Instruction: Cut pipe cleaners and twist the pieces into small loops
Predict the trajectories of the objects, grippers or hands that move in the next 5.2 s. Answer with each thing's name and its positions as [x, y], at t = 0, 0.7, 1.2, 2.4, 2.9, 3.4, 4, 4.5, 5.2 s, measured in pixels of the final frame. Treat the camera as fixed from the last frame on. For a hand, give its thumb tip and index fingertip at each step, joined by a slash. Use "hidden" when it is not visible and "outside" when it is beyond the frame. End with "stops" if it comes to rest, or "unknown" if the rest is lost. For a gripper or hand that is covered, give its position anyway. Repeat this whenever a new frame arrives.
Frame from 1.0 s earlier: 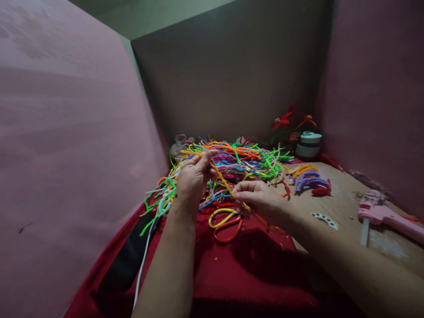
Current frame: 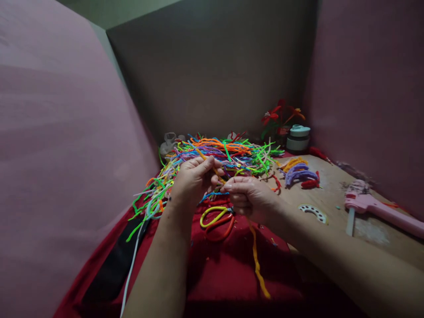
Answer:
yellow-orange pipe cleaner: [225, 184] [221, 178] [221, 174] [246, 155] [249, 154] [246, 156] [243, 159] stops
scissors with yellow and red handles: [219, 220] [219, 220] [219, 220] [219, 228] [231, 184] [227, 184] [228, 186] stops
left hand: [218, 157]/[220, 164] [206, 156]/[208, 155] [214, 156]/[217, 165] [213, 226]/[217, 222] [226, 187]/[228, 171] [224, 190]/[224, 173] [221, 193]/[223, 176] [219, 195]/[223, 176] [220, 197]/[223, 178]
right hand: [224, 189]/[229, 190] [225, 187]/[222, 191] [228, 181]/[228, 181] [252, 166]/[250, 165] [256, 161]/[257, 161] [252, 165]/[252, 166] [251, 165]/[248, 169] stops

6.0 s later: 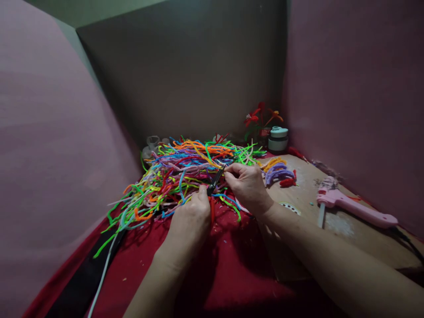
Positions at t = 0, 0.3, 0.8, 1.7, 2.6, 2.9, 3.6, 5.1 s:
yellow-orange pipe cleaner: [219, 167] [220, 164] [216, 163] [217, 168] [215, 174] [213, 175] [212, 178] [213, 178]
scissors with yellow and red handles: [211, 195] [205, 197] [209, 217] [193, 224] [194, 210] [194, 210] [196, 212] [206, 215]
left hand: [199, 204]/[203, 186] [202, 202]/[208, 188] [205, 221]/[210, 216] [185, 228]/[194, 208] [184, 218]/[192, 195] [185, 217]/[192, 194] [187, 221]/[194, 198] [200, 224]/[205, 202]
right hand: [228, 173]/[222, 180] [227, 168]/[225, 173] [223, 168]/[225, 170] [223, 172]/[221, 176] [222, 176]/[219, 179] [222, 177]/[218, 180] [222, 178]/[218, 182] [223, 179]/[223, 185]

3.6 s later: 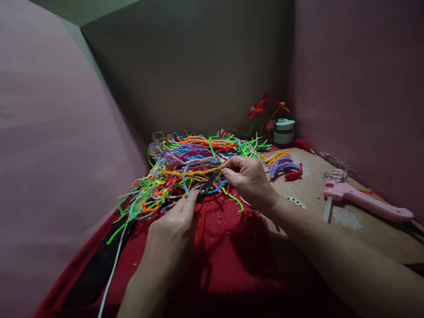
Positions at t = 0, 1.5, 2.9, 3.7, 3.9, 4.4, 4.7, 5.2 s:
yellow-orange pipe cleaner: [214, 170] [215, 171] [220, 152] [207, 170] [206, 176] [199, 169] [197, 182] [184, 182]
scissors with yellow and red handles: [199, 204] [209, 207] [215, 219] [207, 220] stops
left hand: [190, 213]/[197, 190] [203, 216]/[208, 194] [216, 218]/[222, 215] [205, 164]/[206, 163] [204, 165]/[205, 166] [203, 167]/[207, 166] [190, 162]/[192, 164] [177, 162]/[180, 163]
right hand: [224, 171]/[220, 175] [225, 172]/[225, 178] [228, 157]/[236, 162] [214, 175]/[212, 182] [210, 184]/[217, 189] [211, 185]/[210, 190] [208, 194]/[206, 201] [204, 206]/[201, 214]

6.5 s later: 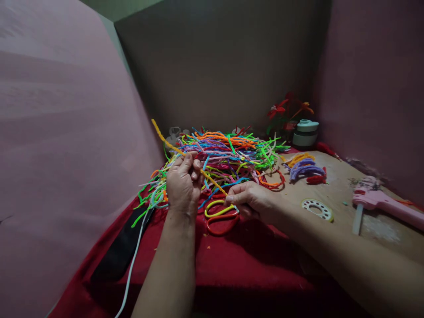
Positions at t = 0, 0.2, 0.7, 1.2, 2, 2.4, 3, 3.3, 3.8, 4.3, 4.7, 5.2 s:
yellow-orange pipe cleaner: [201, 172] [193, 162] [226, 162] [235, 172] [227, 163] [224, 159] [223, 162] [220, 164] [221, 164] [236, 161] [243, 160] [245, 159]
left hand: [194, 153]/[195, 155] [178, 153]/[180, 154] [229, 162]/[232, 162] [236, 167]/[234, 175] [236, 169]/[233, 176] [234, 167]/[233, 168] [236, 170]/[228, 179] [230, 166]/[224, 175] [232, 169]/[229, 174] [238, 169]/[233, 171] [247, 181]/[241, 189] [248, 185]/[241, 190]
right hand: [226, 201]/[231, 205] [240, 173]/[240, 177] [241, 164]/[238, 169] [237, 174]/[242, 183] [233, 184]/[233, 192] [233, 176]/[230, 186] [232, 177]/[233, 186] [230, 182]/[237, 189] [230, 185]/[231, 189] [237, 175]/[238, 176] [240, 170]/[243, 173] [241, 169]/[244, 173]

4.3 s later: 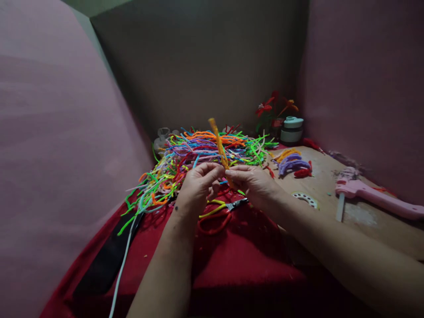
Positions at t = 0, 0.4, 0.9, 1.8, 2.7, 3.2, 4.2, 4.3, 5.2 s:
yellow-orange pipe cleaner: [224, 159] [230, 158] [233, 157] [224, 167] [223, 172] [218, 176] [218, 175] [220, 175] [220, 183]
left hand: [226, 168]/[222, 170] [236, 178]/[230, 187] [236, 182]/[230, 188] [224, 171]/[220, 169] [225, 182]/[224, 188] [216, 175]/[211, 187] [219, 175]/[215, 185] [218, 174]/[213, 182] [221, 178]/[219, 185]
right hand: [225, 173]/[226, 175] [227, 168]/[231, 171] [228, 167]/[232, 171] [223, 177]/[227, 181] [223, 189]/[230, 191] [227, 181]/[225, 190] [221, 182]/[221, 186] [220, 182]/[221, 187] [223, 176]/[226, 181]

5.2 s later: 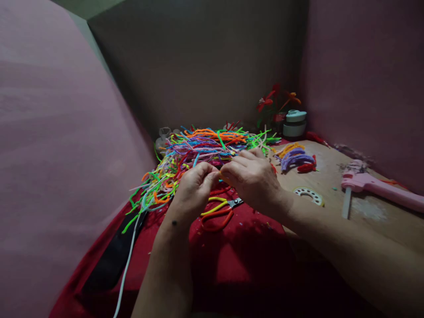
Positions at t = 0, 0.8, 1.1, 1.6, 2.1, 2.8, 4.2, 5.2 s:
yellow-orange pipe cleaner: [220, 180] [221, 181] [221, 179] [219, 177] [221, 174] [224, 173] [228, 166] [228, 171]
left hand: [220, 174]/[218, 182] [221, 173]/[219, 181] [217, 171]/[217, 176] [221, 169]/[218, 177] [220, 167]/[219, 177] [223, 167]/[224, 171] [231, 171]/[226, 177] [228, 180]/[227, 172]
right hand: [222, 173]/[225, 178] [223, 181]/[224, 187] [217, 180]/[220, 187] [215, 182]/[223, 193] [216, 176]/[223, 190] [217, 178]/[219, 190] [224, 171]/[227, 174] [223, 175]/[231, 176]

